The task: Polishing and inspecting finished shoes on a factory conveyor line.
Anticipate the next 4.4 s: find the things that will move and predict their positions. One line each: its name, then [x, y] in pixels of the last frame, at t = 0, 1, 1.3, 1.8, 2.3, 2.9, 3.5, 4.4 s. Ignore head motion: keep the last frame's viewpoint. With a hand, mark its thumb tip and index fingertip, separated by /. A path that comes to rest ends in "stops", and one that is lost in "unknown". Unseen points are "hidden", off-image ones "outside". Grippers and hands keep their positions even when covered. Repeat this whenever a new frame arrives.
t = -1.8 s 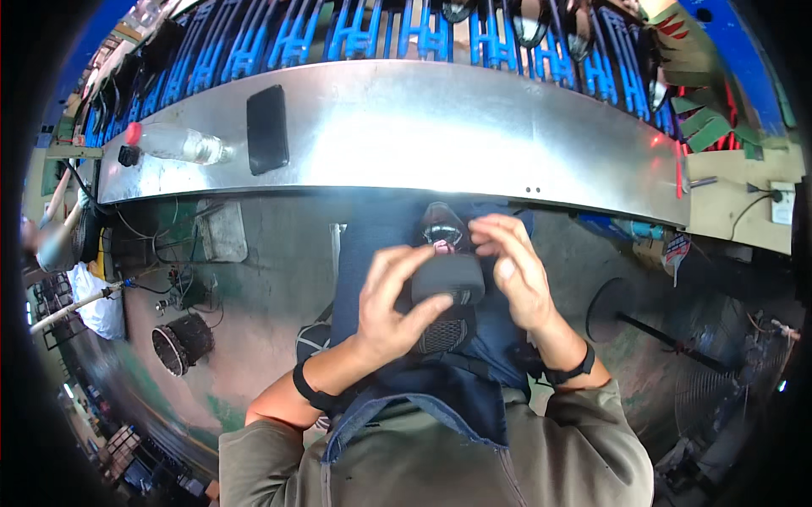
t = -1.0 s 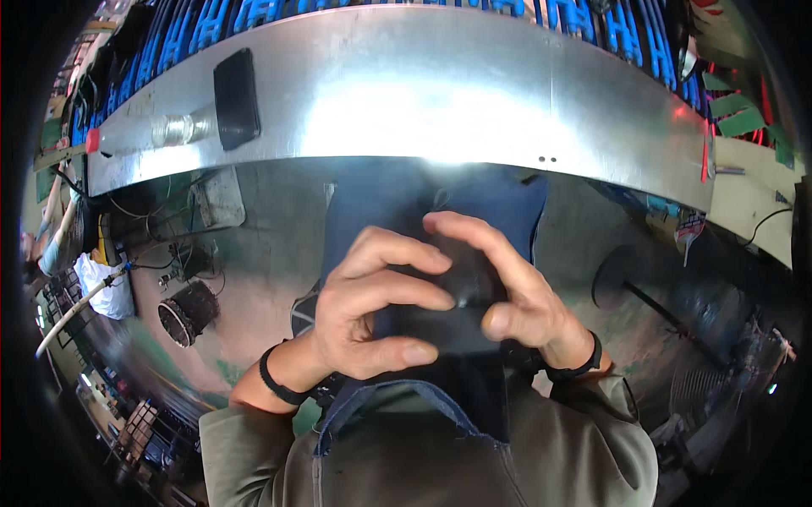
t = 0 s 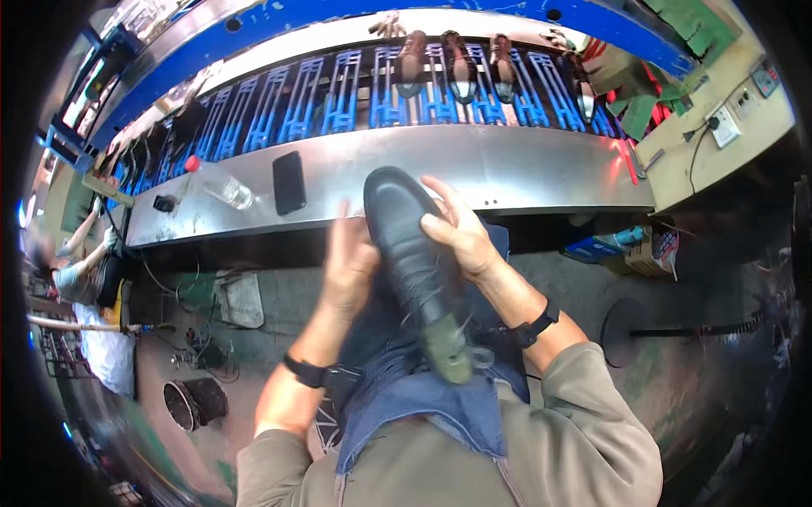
black leather shoe: [416, 266] [403, 278] [453, 302] [469, 315] [379, 120] [298, 99] stops
black leather shoe: [410, 63] [410, 63] [410, 63] [410, 63] [410, 63] [415, 85] [456, 165] [506, 307]
black rubber sole: hidden hidden hidden hidden hidden hidden outside [387, 288]
left hand: [383, 250]/[355, 198] [402, 267]/[395, 255] [402, 290]/[406, 296] [438, 327]/[484, 291] [386, 126]/[380, 118] [346, 122]/[335, 93] outside [370, 226]/[351, 213]
right hand: [420, 227]/[420, 182] [429, 283]/[434, 253] [533, 289]/[505, 280] [506, 293]/[486, 288] [462, 110]/[457, 120] [437, 89]/[430, 81] [491, 203]/[504, 182] [505, 251]/[502, 234]

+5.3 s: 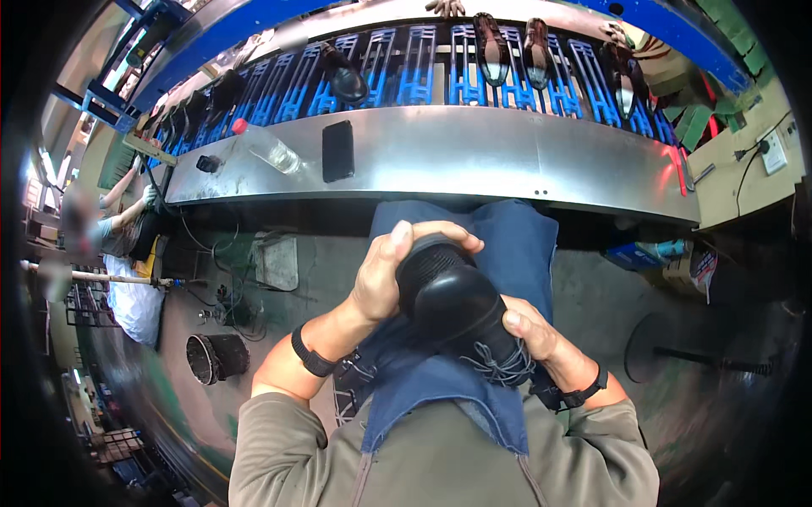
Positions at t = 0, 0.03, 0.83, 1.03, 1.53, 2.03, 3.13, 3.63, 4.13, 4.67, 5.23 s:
black leather shoe: [464, 311] [466, 312] [486, 305] [485, 310] [499, 293] [442, 280] [470, 214] [464, 163] [476, 168] [492, 249] [492, 251]
black rubber sole: [425, 257] [428, 259] [440, 267] [440, 277] [449, 267] [472, 255] [464, 274] [462, 240] [473, 233] [476, 294] hidden
left hand: [391, 213]/[461, 235] [396, 218]/[464, 240] [422, 244]/[479, 252] [423, 259]/[477, 261] [488, 316]/[455, 230] [405, 260]/[435, 225] [440, 278]/[443, 226] [463, 233]/[451, 204] [471, 223]/[460, 193] [479, 319]/[465, 264] [490, 270]/[449, 196]
right hand: [508, 312]/[462, 299] [509, 312]/[463, 299] [508, 308]/[466, 303] [511, 312]/[472, 315] [523, 298]/[481, 295] [455, 293]/[481, 251] [448, 232]/[459, 184] [483, 221]/[485, 200] [481, 214]/[492, 190] [476, 231]/[470, 238] [487, 257]/[495, 188]

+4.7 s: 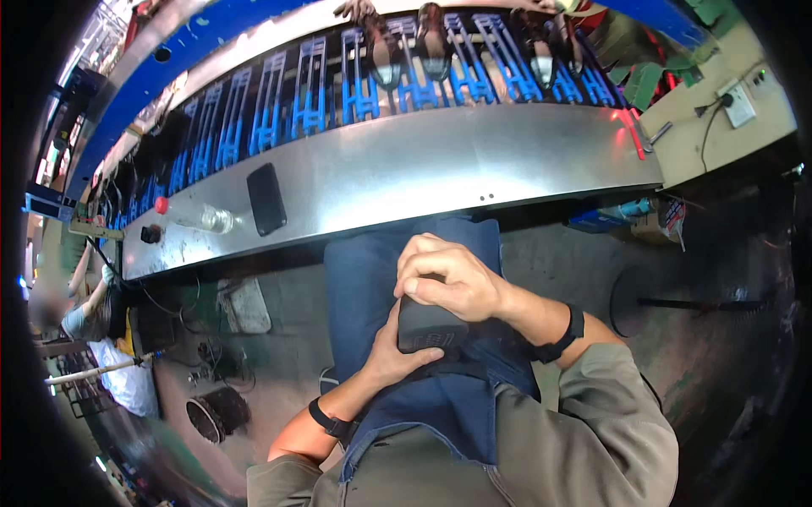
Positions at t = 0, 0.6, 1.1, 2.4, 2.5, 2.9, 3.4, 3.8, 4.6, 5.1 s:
black leather shoe: [429, 311] [419, 329] [411, 305] [440, 175] [333, 107] [272, 109] [262, 102] stops
black leather shoe: [383, 51] [383, 51] [383, 51] [383, 51] [383, 51] [368, 52] [525, 154] [547, 112] [647, 453] [541, 357]
black rubber sole: hidden hidden hidden hidden hidden hidden outside outside [395, 312] [398, 316]
left hand: [439, 355]/[415, 298] [434, 325]/[375, 248] [428, 282]/[380, 242] [439, 211]/[418, 175] [327, 98]/[318, 98] [281, 117]/[251, 105] [456, 82]/[479, 34] outside [365, 286]/[347, 274] [315, 264]/[365, 237]
right hand: [410, 288]/[406, 292] [425, 319]/[422, 235] [418, 262]/[419, 219] [517, 144]/[484, 150] [423, 98]/[424, 100] [380, 65]/[401, 59] [538, 216]/[554, 187] [515, 186]/[531, 164] [555, 246]/[558, 214] [560, 314]/[513, 317]

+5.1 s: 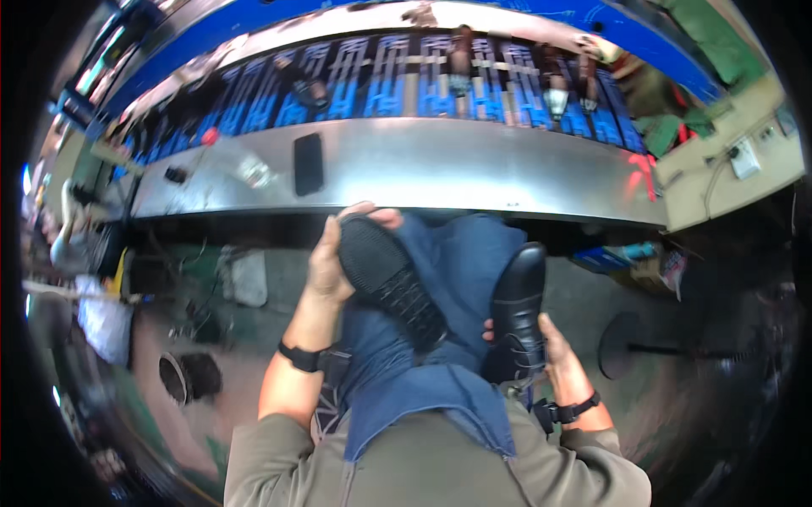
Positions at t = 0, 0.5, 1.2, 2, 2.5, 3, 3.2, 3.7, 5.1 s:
black leather shoe: [518, 314] [471, 322] [480, 312] [503, 297] [516, 290] [415, 270] [404, 291] [413, 302] [447, 202]
black rubber sole: [391, 281] [426, 275] [423, 276] [456, 269] [487, 259] [472, 276] [466, 283] [452, 298] [457, 282]
left hand: [327, 216]/[375, 205] [396, 243]/[460, 252] [401, 254]/[462, 256] [494, 307]/[448, 225] [508, 315]/[497, 218] [412, 243]/[409, 208] [386, 248]/[407, 229] [390, 265]/[419, 253] [458, 286]/[442, 245]
right hand: [543, 311]/[497, 313] [492, 317]/[452, 294] [489, 313]/[448, 295] [513, 299]/[465, 290] [520, 273]/[476, 276] [452, 286]/[454, 268] [449, 262]/[458, 240] [426, 281]/[424, 225] [452, 236]/[459, 198]

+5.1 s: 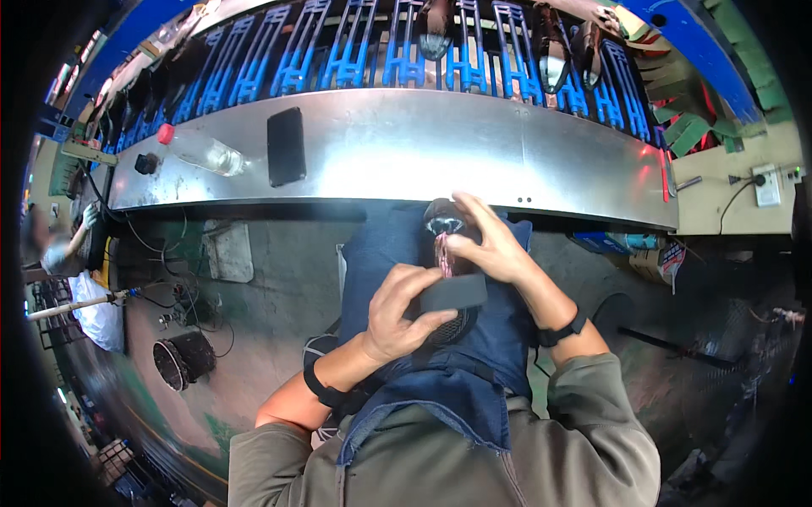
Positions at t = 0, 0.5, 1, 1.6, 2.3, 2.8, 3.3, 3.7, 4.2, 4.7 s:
black leather shoe: [444, 228] [449, 183] [463, 237] [498, 318] [493, 352] [478, 309] [442, 322] [534, 327] [536, 239] [296, 59]
black leather shoe: [435, 28] [435, 28] [435, 28] [435, 28] [435, 28] [435, 28] [435, 28] [435, 28] [435, 28] [410, 24]
black rubber sole: [450, 308] [450, 246] [459, 286] [479, 335] hidden hidden hidden hidden hidden hidden
left hand: [450, 311]/[434, 268] [447, 248]/[435, 222] [452, 309]/[447, 235] [457, 365]/[439, 275] [473, 324]/[430, 247] [459, 256]/[440, 206] [403, 271]/[411, 248] [443, 343]/[474, 285] [475, 298]/[502, 227] [299, 59]/[264, 52]
right hand: [446, 243]/[456, 193] [457, 254]/[468, 216] [476, 290]/[445, 231] [541, 311]/[480, 277] [475, 307]/[491, 223] [465, 256]/[474, 208] [452, 302]/[463, 254] [569, 299]/[543, 287] [595, 215]/[549, 214] [372, 48]/[399, 18]

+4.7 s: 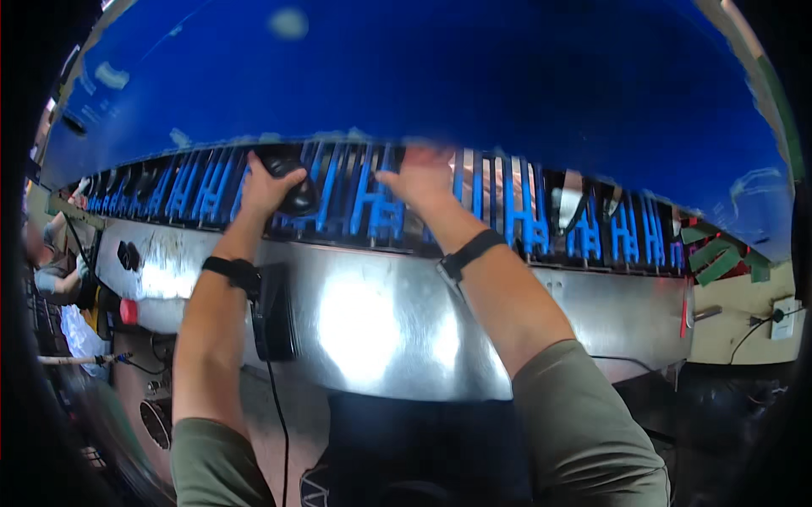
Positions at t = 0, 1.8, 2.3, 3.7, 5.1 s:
black leather shoe: [287, 177] [258, 205] stops
black leather shoe: [428, 158] outside outside outside outside
black rubber sole: hidden [399, 459] outside outside outside
left hand: [292, 173]/[253, 154] [371, 431]/[343, 405] outside/[383, 486] outside outside/[431, 505]
right hand: [378, 175]/[414, 131] outside/[547, 489] [561, 481]/[513, 475] outside outside

